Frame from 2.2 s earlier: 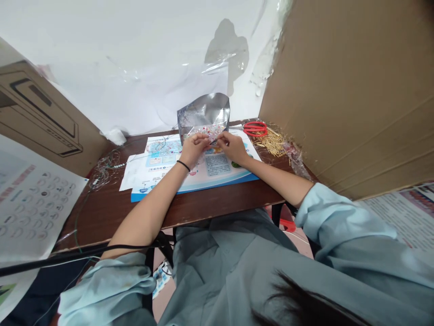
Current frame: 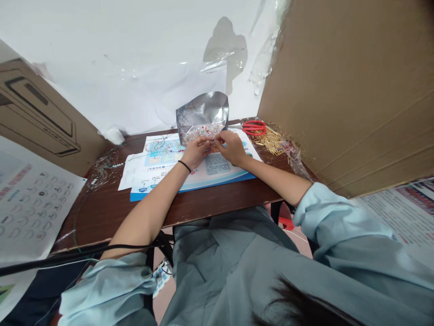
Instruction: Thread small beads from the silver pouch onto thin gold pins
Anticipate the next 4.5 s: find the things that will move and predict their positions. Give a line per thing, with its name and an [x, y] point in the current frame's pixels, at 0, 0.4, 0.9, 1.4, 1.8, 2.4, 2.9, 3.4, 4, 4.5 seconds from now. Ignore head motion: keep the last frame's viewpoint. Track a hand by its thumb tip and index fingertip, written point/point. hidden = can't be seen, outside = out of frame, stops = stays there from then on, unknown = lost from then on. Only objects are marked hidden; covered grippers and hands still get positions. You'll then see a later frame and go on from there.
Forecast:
thin gold pin: [212, 139] [212, 139] [212, 139] [212, 140] [212, 140] [212, 140] [220, 134] [232, 133] [212, 133] [209, 144]
left hand: [214, 142]/[211, 140] [214, 143]/[211, 141] [214, 142]/[211, 141] [215, 142]/[211, 142] [215, 142]/[212, 142] [215, 139]/[210, 145] [186, 120]/[185, 128] [182, 112]/[184, 122] [215, 138]/[210, 145] [209, 146]/[208, 150]
right hand: [216, 141]/[214, 144] [216, 141]/[215, 145] [216, 141]/[215, 144] [216, 142]/[215, 145] [214, 142]/[213, 144] [214, 142]/[212, 144] [225, 137]/[221, 139] [235, 134]/[232, 134] [213, 136]/[211, 137] [213, 147]/[213, 150]

